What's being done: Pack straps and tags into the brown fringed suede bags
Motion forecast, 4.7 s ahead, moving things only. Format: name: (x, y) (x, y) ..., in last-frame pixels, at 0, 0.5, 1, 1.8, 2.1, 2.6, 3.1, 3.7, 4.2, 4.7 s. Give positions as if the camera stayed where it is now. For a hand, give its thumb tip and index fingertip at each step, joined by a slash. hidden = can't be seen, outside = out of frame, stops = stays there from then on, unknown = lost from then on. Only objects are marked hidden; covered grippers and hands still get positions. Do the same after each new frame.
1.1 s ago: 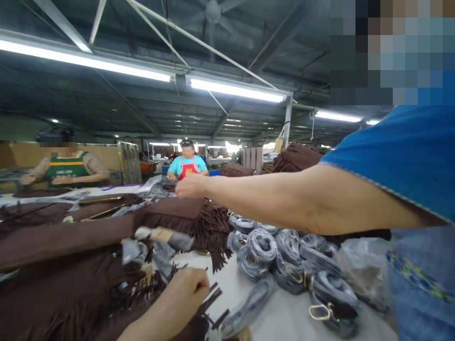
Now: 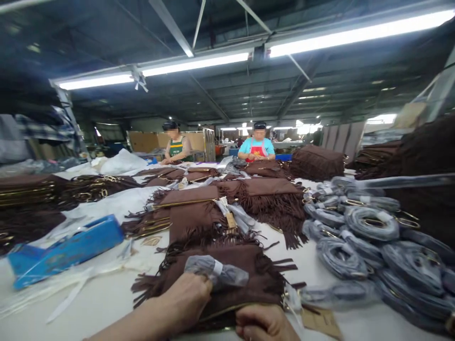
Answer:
brown fringed suede bag: (224, 281) (218, 290) (218, 295) (222, 277) (221, 276) (217, 278) (218, 278) (216, 276) (211, 279) (211, 279)
coiled plastic-wrapped strap with gold clasps: (213, 271) (218, 269) (207, 280) (191, 281) (193, 277) (203, 279) (204, 279) (204, 278) (203, 280) (209, 286)
left hand: (205, 296)/(209, 295) (230, 273)/(228, 273) (225, 282)/(234, 282) (207, 301)/(207, 315) (207, 294)/(220, 293) (224, 286)/(234, 281) (222, 282)/(230, 286) (227, 294)/(233, 301) (221, 293)/(232, 294) (228, 306)/(238, 312)
right hand: (247, 334)/outside (241, 324)/(236, 334) (240, 324)/(238, 337) (240, 319)/(237, 336) (240, 316)/(238, 331) (240, 311)/(240, 295) (237, 314)/(238, 305) (239, 307)/(241, 305) (238, 304)/(243, 311) (237, 303)/(244, 311)

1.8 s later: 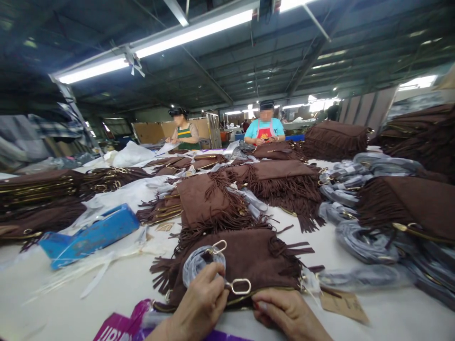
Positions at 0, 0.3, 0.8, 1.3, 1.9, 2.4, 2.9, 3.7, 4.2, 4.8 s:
brown fringed suede bag: (235, 263) (233, 262) (230, 265) (230, 263) (228, 262) (222, 265) stops
coiled plastic-wrapped strap with gold clasps: (204, 265) (205, 261) (215, 262) (216, 262) (216, 261) (215, 263) (221, 269) (225, 271) (231, 272) (229, 272)
left hand: (221, 283)/(222, 296) (221, 276)/(234, 275) (237, 269)/(246, 264) (235, 265)/(243, 269) (241, 276)/(247, 283) (234, 275)/(245, 277) (242, 288)/(252, 293) (243, 289)/(253, 293) (224, 258)/(228, 254) (226, 270)/(234, 265)
right hand: (255, 301)/(252, 315) (254, 298)/(254, 311) (255, 294)/(254, 278) (252, 296)/(252, 287) (253, 290)/(255, 286) (253, 288)/(257, 292) (251, 287)/(258, 293) (253, 288)/(250, 291) unknown

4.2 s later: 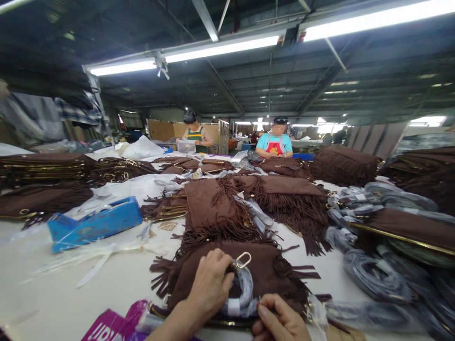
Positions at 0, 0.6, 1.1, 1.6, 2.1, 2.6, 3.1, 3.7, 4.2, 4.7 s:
coiled plastic-wrapped strap with gold clasps: (233, 287) (234, 286) (231, 282) (234, 275) (233, 274) (233, 275) (233, 275) (236, 274) (236, 277) (238, 277)
left hand: (228, 270)/(232, 267) (231, 284)/(240, 279) (259, 298)/(268, 305) (267, 299)/(272, 310) (275, 303)/(278, 314) (276, 302)/(275, 316) (273, 298)/(274, 316) (273, 300)/(273, 322) (273, 301)/(275, 317) (247, 300)/(266, 296)

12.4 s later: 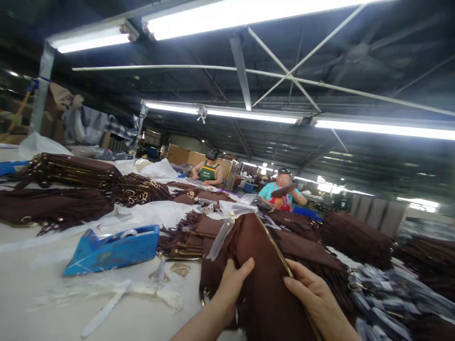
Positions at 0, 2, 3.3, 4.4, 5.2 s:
brown fringed suede bag: (259, 275) (234, 332) (234, 332) outside outside
left hand: (250, 260)/(244, 256) (137, 288)/(124, 303) (160, 297)/(170, 271) outside outside
right hand: (283, 276)/(273, 261) (166, 316)/(165, 325) (271, 307)/(276, 325) unknown

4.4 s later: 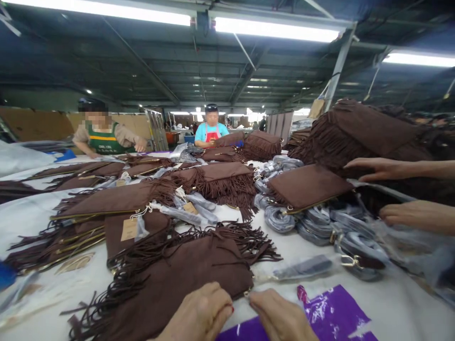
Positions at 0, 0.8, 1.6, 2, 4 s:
brown fringed suede bag: (181, 282) (188, 280) (187, 281) (188, 275) (188, 272)
left hand: (228, 306)/(230, 314) (250, 278)/(258, 269) (245, 289)/(254, 265) (210, 303)/(218, 285) outside/(162, 335)

